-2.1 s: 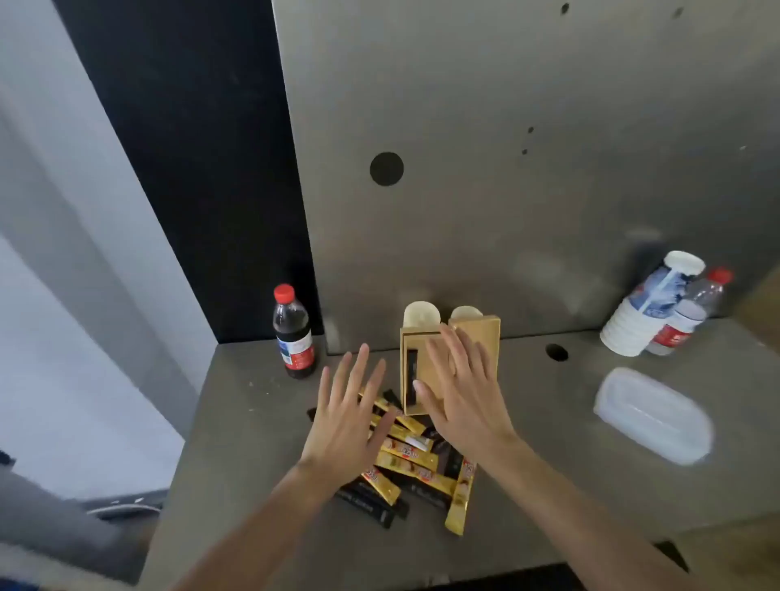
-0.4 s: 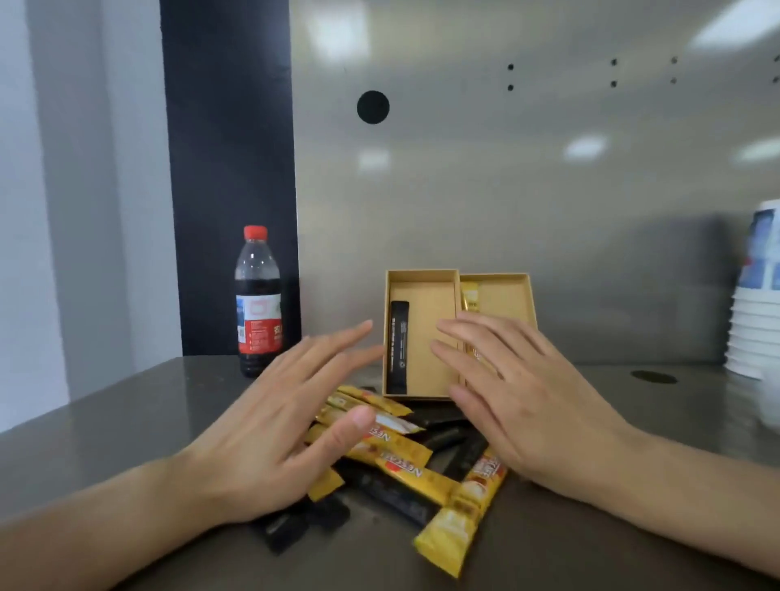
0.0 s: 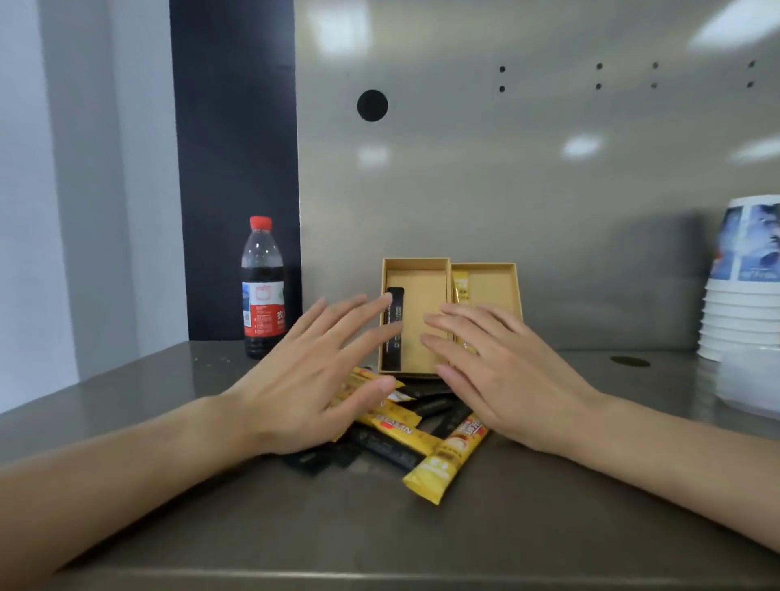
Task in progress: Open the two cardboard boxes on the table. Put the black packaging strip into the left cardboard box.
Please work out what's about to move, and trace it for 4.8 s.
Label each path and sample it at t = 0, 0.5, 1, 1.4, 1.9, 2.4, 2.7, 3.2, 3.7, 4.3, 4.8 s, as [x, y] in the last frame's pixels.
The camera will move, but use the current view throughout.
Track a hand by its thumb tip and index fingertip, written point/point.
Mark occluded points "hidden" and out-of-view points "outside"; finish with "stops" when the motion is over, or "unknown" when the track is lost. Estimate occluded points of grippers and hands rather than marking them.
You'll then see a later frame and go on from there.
black stick packet: [429, 392] [429, 392] [427, 401] [426, 269] [401, 285] [391, 327] [406, 310] [405, 328] stops
black stick packet: [435, 406] [435, 406] [435, 406] [435, 406] [435, 406] [435, 406] [435, 406] [435, 406] [435, 406] [445, 399] [453, 393]
left hand: [396, 378]/[409, 323] [381, 313]/[381, 314] [380, 327]/[381, 321] [383, 311]/[384, 316] [387, 309]/[392, 319] [377, 294]/[375, 302] [361, 292]/[364, 295] [338, 354]/[353, 351] [337, 363]/[359, 366] [373, 368]/[382, 363] [360, 390]/[379, 379]
right hand: [439, 367]/[430, 346] [424, 391]/[408, 387] [430, 402]/[438, 399] [420, 259]/[420, 242] [406, 272]/[403, 275] [396, 338]/[393, 335] [402, 312]/[406, 314] [396, 329]/[405, 301] [387, 315]/[389, 290] [426, 416]/[423, 404] [477, 399]/[472, 386]

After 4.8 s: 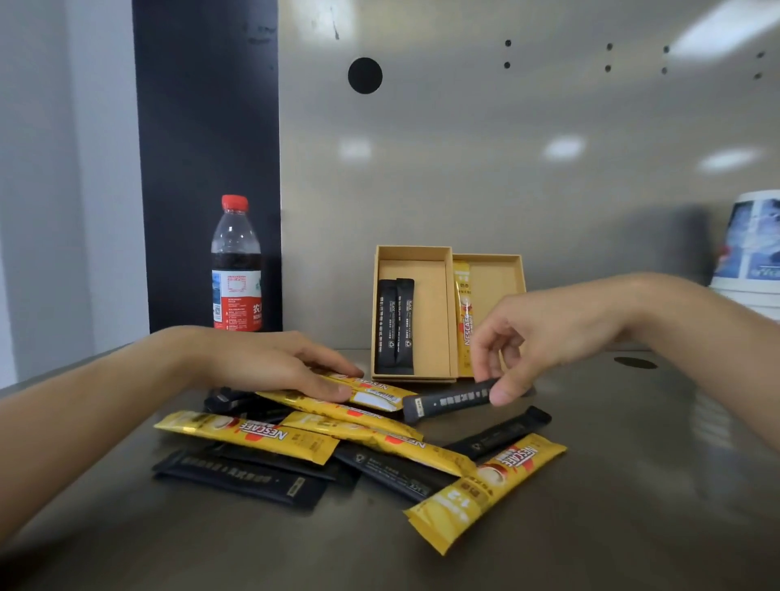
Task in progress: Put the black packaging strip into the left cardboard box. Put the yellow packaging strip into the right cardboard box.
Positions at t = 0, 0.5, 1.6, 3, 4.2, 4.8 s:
black stick packet: [461, 398] [434, 339] [409, 285] [411, 328] [422, 322] [422, 322]
yellow Nescafe stick packet: [341, 412] [341, 412] [341, 412] [341, 412] [359, 395] [392, 319]
left hand: [354, 396]/[373, 382] [366, 315]/[368, 339] [373, 320]/[383, 315] [373, 332]/[365, 331] [351, 394]/[354, 388] [354, 320]/[366, 316]
right hand: [491, 406]/[485, 391] [462, 336]/[467, 339] [433, 265]/[441, 238] [405, 304]/[410, 277] [356, 411]/[388, 402] [424, 321]/[421, 317]

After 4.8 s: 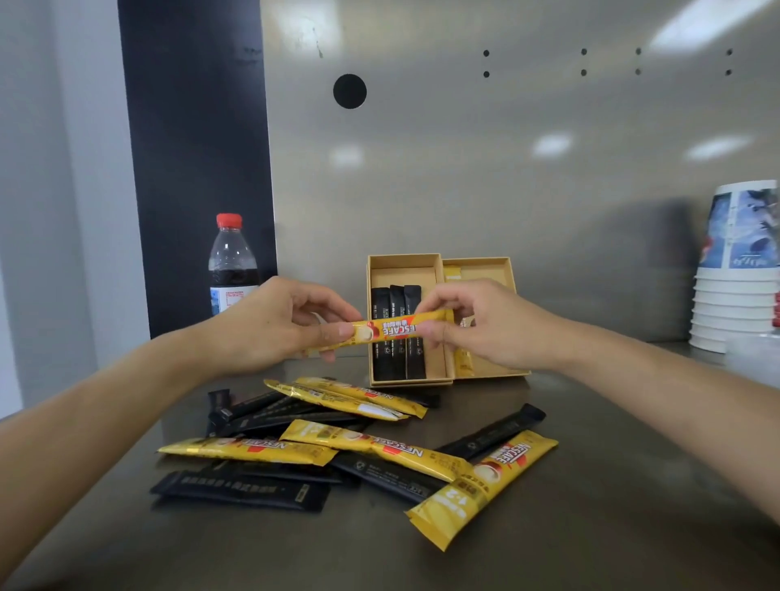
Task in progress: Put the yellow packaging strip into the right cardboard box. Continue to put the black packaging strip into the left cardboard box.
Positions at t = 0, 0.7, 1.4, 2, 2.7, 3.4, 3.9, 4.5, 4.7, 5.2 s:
black stick packet: hidden hidden hidden hidden hidden [275, 417] [291, 412] [340, 346] [355, 333] [366, 329]
yellow Nescafe stick packet: [384, 329] [385, 307] [494, 268] [477, 314] [475, 320] [464, 279] stops
left hand: [350, 331]/[361, 326] [336, 281]/[344, 272] [340, 297]/[351, 295] [346, 314]/[357, 316] [357, 367]/[360, 365] [314, 399]/[313, 397] [289, 420]/[282, 422] [335, 355]/[333, 362] [335, 349]/[349, 346] [339, 335]/[354, 340]
right hand: [417, 328]/[414, 324] [420, 324]/[411, 326] [489, 283]/[492, 294] [479, 322]/[484, 327] [480, 295]/[490, 318] [333, 427]/[328, 414] [350, 413]/[357, 422] [385, 320]/[386, 302] [398, 320]/[392, 315] [400, 312]/[395, 316]

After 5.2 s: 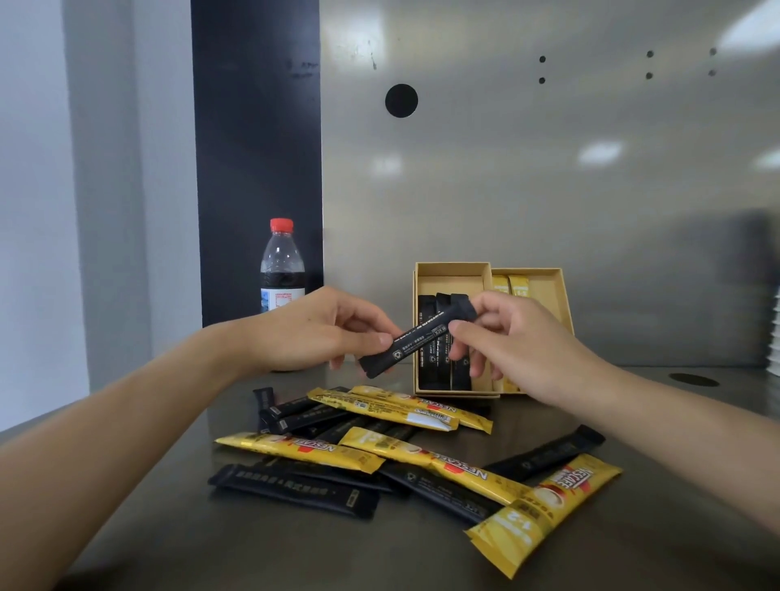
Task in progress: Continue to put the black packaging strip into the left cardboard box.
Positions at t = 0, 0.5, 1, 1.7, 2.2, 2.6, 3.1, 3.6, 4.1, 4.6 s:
black stick packet: [418, 336] [445, 311] [457, 320] [476, 338] [481, 343] [481, 342] [496, 353] stops
black stick packet: hidden hidden hidden hidden hidden [297, 417] [297, 417] [284, 407] [373, 311] [436, 338]
left hand: [388, 341]/[402, 347] [401, 347]/[398, 351] [418, 369]/[414, 362] [419, 382]/[426, 306] [430, 387]/[428, 312] [423, 367]/[420, 312] [339, 361]/[346, 359] [307, 407]/[304, 404] [361, 336]/[341, 349] [396, 319]/[379, 356]
right hand: [451, 320]/[445, 324] [470, 293]/[465, 290] [463, 307]/[485, 282] [470, 323]/[478, 287] [466, 345]/[462, 330] [468, 337]/[463, 329] [442, 356]/[434, 363] [416, 395]/[394, 389] [423, 354]/[422, 377] [448, 325]/[445, 292]

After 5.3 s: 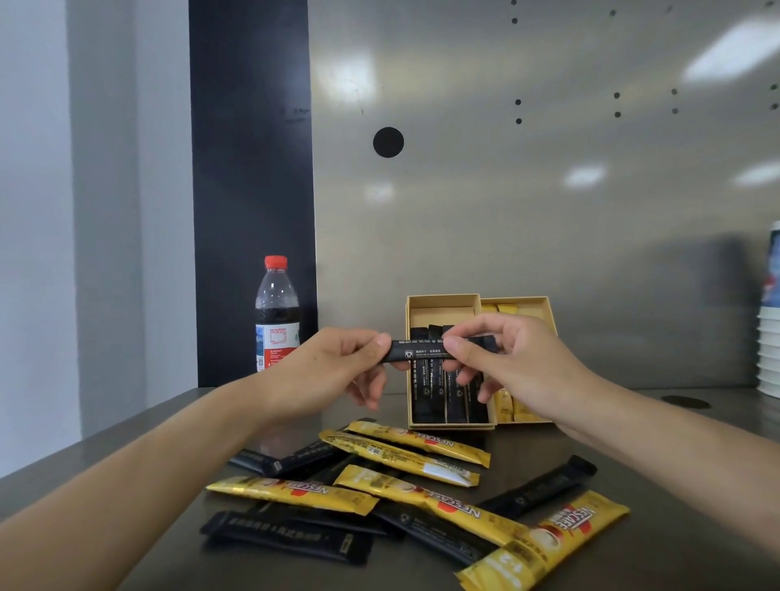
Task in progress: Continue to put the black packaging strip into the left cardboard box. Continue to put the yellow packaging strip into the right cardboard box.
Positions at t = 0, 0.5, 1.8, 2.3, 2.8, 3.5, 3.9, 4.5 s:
black stick packet: [436, 349] [434, 330] [442, 369] [444, 371] stops
yellow Nescafe stick packet: [420, 441] [420, 441] [420, 441] [420, 441] [420, 441] [412, 429] [438, 391] [546, 343]
left hand: [388, 337]/[408, 370] [405, 347]/[402, 361] [413, 395]/[418, 337] [423, 410]/[422, 335] [408, 376]/[413, 345] [376, 420]/[388, 421] [398, 350]/[401, 357] [412, 388]/[408, 398]
right hand: [448, 342]/[442, 339] [451, 328]/[447, 316] [436, 371]/[433, 338] [443, 377]/[439, 350] [468, 346]/[462, 339] [415, 433]/[410, 423] [421, 399]/[423, 394] [535, 338]/[544, 338]

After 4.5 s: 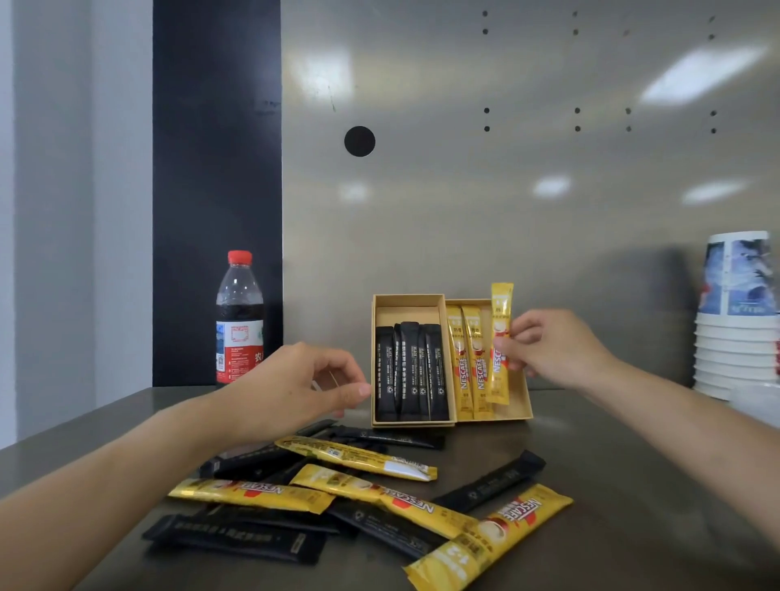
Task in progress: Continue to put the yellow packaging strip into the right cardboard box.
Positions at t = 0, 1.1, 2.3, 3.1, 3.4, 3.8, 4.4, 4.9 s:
yellow Nescafe stick packet: [500, 344] [491, 360] [475, 359] stops
yellow Nescafe stick packet: [357, 458] [357, 458] [357, 458] [361, 467] [356, 459] [375, 427] [368, 401] [415, 329]
left hand: [372, 388]/[368, 398] [374, 400]/[370, 411] [363, 396]/[361, 404] [351, 458]/[353, 454] [353, 454]/[348, 452] [362, 401]/[346, 426] [354, 371]/[348, 378] [347, 337]/[347, 326]
right hand: [494, 339]/[503, 339] [488, 352]/[497, 348] [488, 335]/[494, 342] [398, 398]/[403, 410] [377, 411]/[401, 422] [382, 436]/[383, 425] [405, 414]/[405, 407] [435, 345]/[438, 353]

